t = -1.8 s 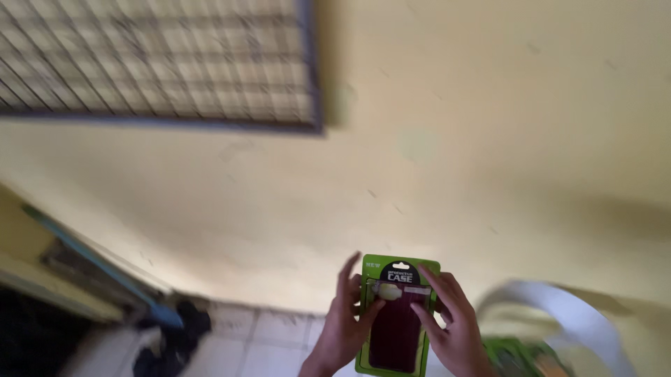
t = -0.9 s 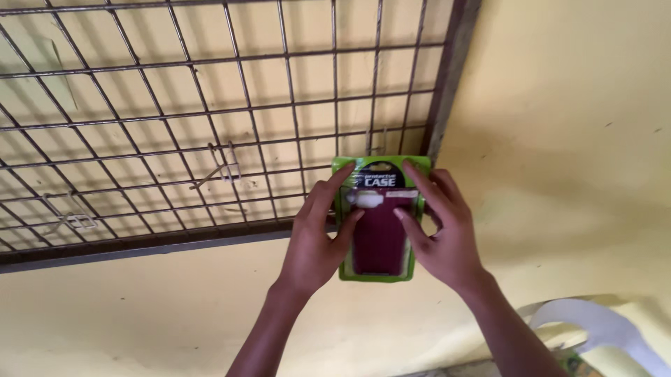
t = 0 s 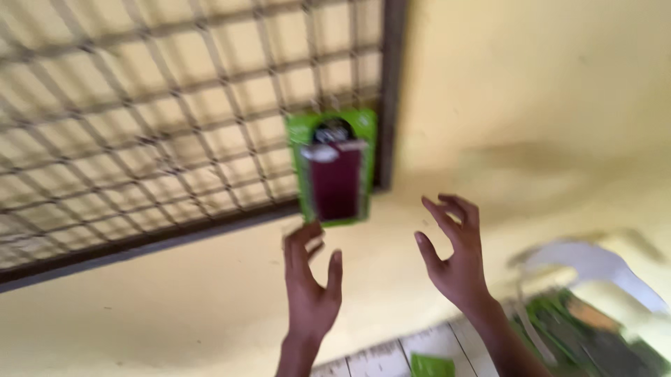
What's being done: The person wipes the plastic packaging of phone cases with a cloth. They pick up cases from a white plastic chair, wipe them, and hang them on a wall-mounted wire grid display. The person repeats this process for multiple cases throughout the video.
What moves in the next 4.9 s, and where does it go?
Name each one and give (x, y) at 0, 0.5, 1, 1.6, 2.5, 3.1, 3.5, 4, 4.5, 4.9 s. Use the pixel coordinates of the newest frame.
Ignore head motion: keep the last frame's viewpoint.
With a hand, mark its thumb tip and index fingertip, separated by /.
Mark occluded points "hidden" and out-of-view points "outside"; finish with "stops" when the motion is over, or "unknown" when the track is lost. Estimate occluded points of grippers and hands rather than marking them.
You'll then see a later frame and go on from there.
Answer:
dark gray phone case in green packaging: hidden (563, 331) (563, 331) (563, 331) (562, 335) (616, 349) (605, 325) (582, 277) outside (667, 328)
dark brown wiping cloth: (600, 351) (600, 351) (600, 351) (603, 367) (599, 369) outside outside (573, 363) (664, 316) (667, 271)
left hand: (342, 250)/(324, 222) (487, 336)/(483, 319) (579, 336)/(573, 327) (565, 359)/(536, 351) (558, 357)/(536, 353) (587, 360)/(572, 355) (633, 332)/(625, 317) (531, 277)/(532, 259) (659, 309)/(648, 284) (622, 317)/(629, 307)
right hand: (423, 236)/(429, 205) (563, 359)/(563, 343) (636, 367)/(639, 352) outside/(621, 362) outside outside outside outside/(577, 347) (663, 337)/(649, 315) outside/(670, 264)

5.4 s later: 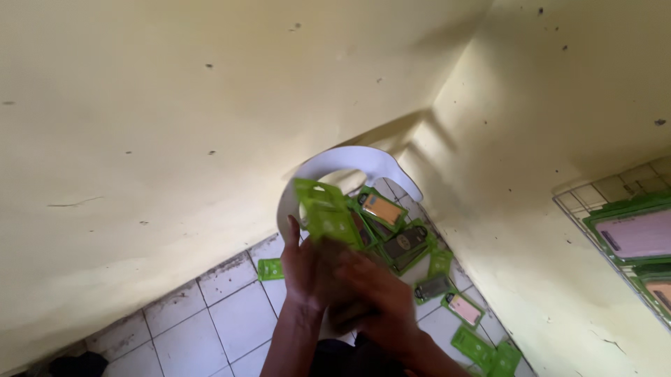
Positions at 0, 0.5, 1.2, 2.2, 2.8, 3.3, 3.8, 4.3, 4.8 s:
dark gray phone case in green packaging: (329, 232) (335, 263) (300, 308) outside outside outside outside outside hidden
dark brown wiping cloth: (341, 286) (396, 257) (352, 230) hidden hidden hidden (344, 240) stops
left hand: (296, 223)/(330, 211) (323, 251)/(318, 248) (278, 303)/(275, 297) outside outside outside outside outside/(122, 359) (319, 290)/(320, 279)
right hand: (347, 308)/(344, 276) (398, 240)/(396, 243) (354, 232)/(360, 226) outside outside outside outside (188, 370)/(193, 343) (365, 287)/(369, 276)

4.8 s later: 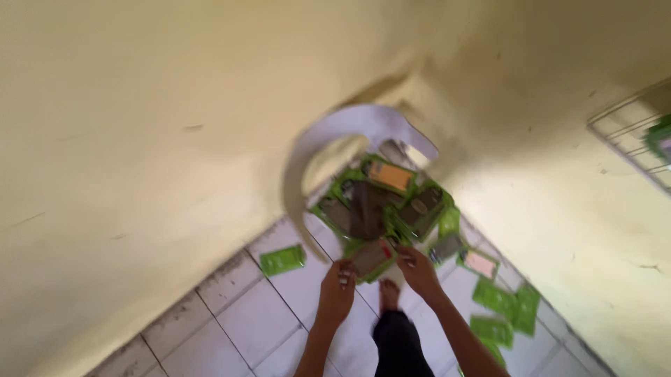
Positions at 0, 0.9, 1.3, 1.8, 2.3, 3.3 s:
dark brown wiping cloth: (365, 209) (369, 195) (386, 207) (459, 206) (474, 204) (486, 194)
orange phone case in green packaging: (388, 176) (388, 176) (388, 176) (389, 174) (396, 190) (453, 126)
left hand: (351, 268)/(348, 256) (365, 219)/(359, 217) (372, 220)/(367, 218) (384, 189)/(380, 197) (386, 207)/(380, 200) (394, 153)/(440, 106)
right hand: (395, 254)/(396, 242) (373, 212)/(381, 209) (401, 214)/(403, 216) (475, 217)/(471, 216) (487, 220)/(485, 214) (468, 227)/(458, 167)

